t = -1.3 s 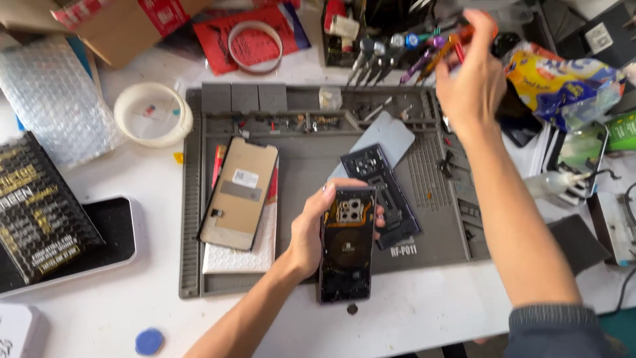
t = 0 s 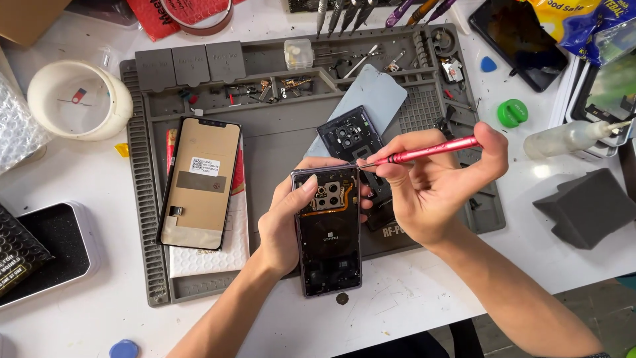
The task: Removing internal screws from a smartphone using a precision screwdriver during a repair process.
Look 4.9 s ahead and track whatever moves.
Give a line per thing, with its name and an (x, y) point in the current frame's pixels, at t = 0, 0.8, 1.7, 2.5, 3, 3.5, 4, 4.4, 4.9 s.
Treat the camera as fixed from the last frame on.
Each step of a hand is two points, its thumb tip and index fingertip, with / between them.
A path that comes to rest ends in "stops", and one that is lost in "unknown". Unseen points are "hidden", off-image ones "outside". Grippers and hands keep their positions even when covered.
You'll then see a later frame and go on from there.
red precision screwdriver: (422, 152) (406, 160) (403, 170) (393, 196) (416, 170) (420, 156) (408, 141) (405, 139) (399, 137)
left hand: (316, 184)/(346, 169) (304, 175)/(338, 169) (282, 161)/(337, 167) (284, 155)/(339, 170) (281, 155)/(339, 169) (285, 153)/(342, 167) (287, 150)/(342, 164) (281, 150)/(339, 164) (281, 147)/(338, 157)
right hand: (386, 156)/(459, 131) (384, 170)/(453, 142) (381, 170)/(441, 167) (397, 196)/(387, 190) (384, 166)/(456, 157) (391, 161)/(469, 129) (387, 151)/(443, 110) (385, 151)/(444, 112) (381, 146)/(426, 111)

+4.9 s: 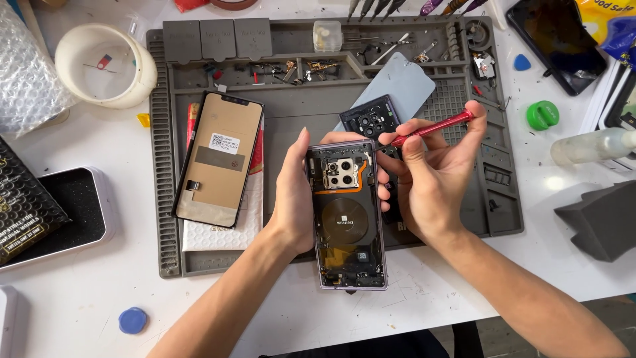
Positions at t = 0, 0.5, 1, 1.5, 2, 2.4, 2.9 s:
red precision screwdriver: (429, 129) (439, 130) (450, 134) (409, 164) (427, 104) (426, 146) (401, 177)
left hand: (309, 130)/(365, 145) (306, 133)/(364, 151) (312, 139)/(370, 158) (318, 139)/(366, 160) (330, 142)/(374, 165) (326, 141)/(371, 166) (325, 141)/(367, 166)
right hand: (411, 137)/(460, 105) (416, 136)/(494, 103) (417, 140)/(512, 101) (393, 156)/(424, 153) (397, 122)/(453, 51) (403, 150)/(457, 136) (402, 192)/(386, 182)

